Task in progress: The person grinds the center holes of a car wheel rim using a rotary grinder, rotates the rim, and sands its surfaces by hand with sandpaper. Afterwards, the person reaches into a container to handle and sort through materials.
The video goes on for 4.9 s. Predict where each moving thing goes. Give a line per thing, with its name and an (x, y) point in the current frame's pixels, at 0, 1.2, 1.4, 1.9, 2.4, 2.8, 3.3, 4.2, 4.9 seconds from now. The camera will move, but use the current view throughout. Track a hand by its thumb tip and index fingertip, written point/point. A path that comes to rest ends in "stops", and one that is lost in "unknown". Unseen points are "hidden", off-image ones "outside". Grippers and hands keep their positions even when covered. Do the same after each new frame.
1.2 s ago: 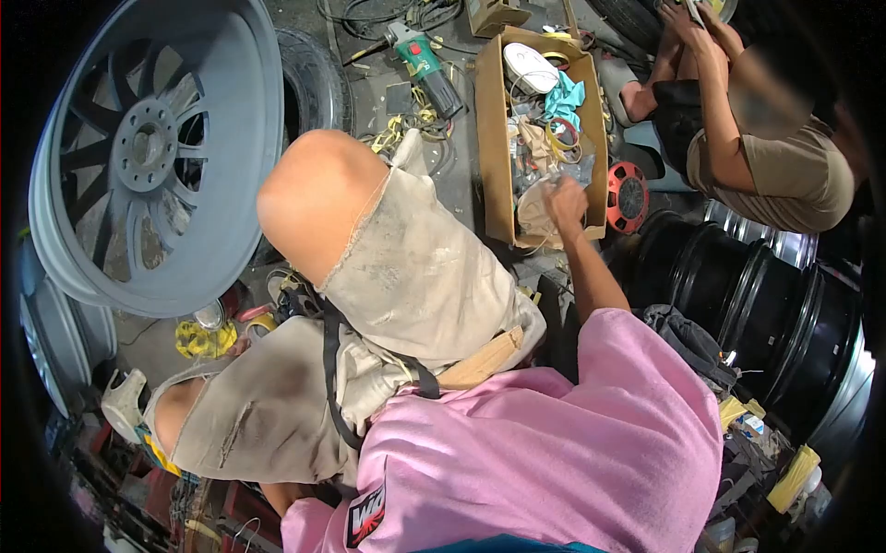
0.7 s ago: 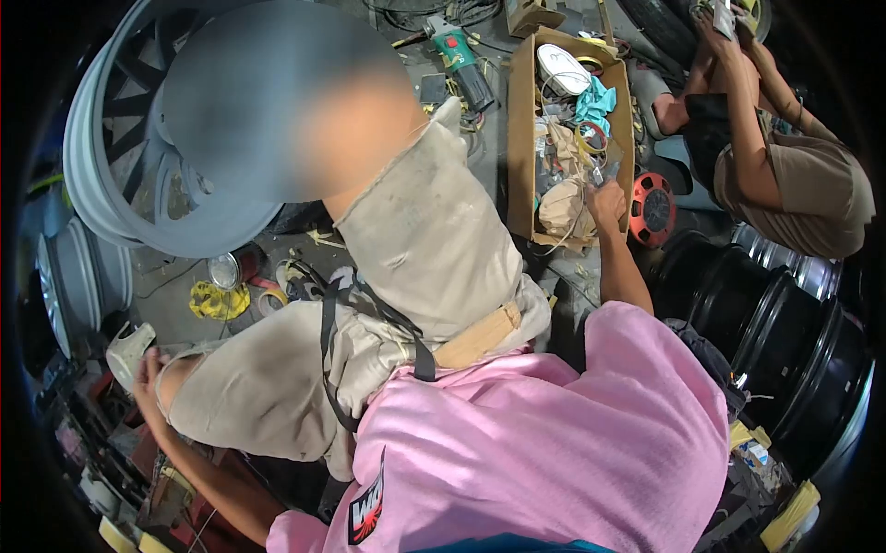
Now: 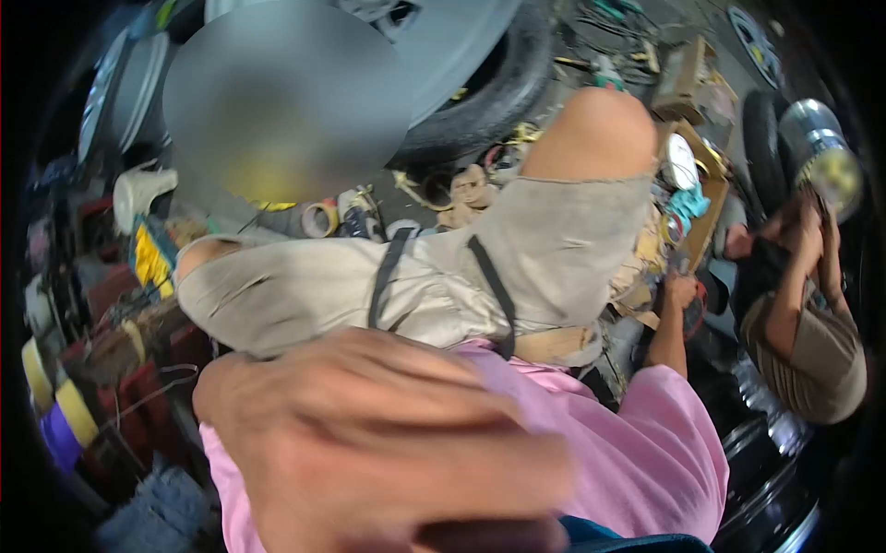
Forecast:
dark sandpaper sheet: (572, 115) (572, 115) (572, 115) (572, 115) (573, 112) (597, 81) (375, 198) (220, 182) (229, 175)
beige cloth rag: (468, 195) (468, 195) (468, 195) (468, 195) (468, 195) (468, 195) (467, 181) (466, 145) (480, 54)
left hand: (510, 478)/(524, 422) (410, 194)/(408, 185) (387, 218)/(385, 203) (415, 264)/(410, 243) (413, 266)/(409, 239) (396, 244)/(393, 224) (317, 226)/(320, 205) (198, 194)/(191, 177) (204, 180)/(192, 175)
right hand: (673, 268)/(684, 273) (702, 241)/(714, 237) (682, 232)/(689, 235) (607, 147)/(624, 144) (560, 120)/(578, 129) (599, 89)/(609, 87) (380, 208)/(388, 183) (478, 91)/(484, 69) (434, 84)/(438, 69)

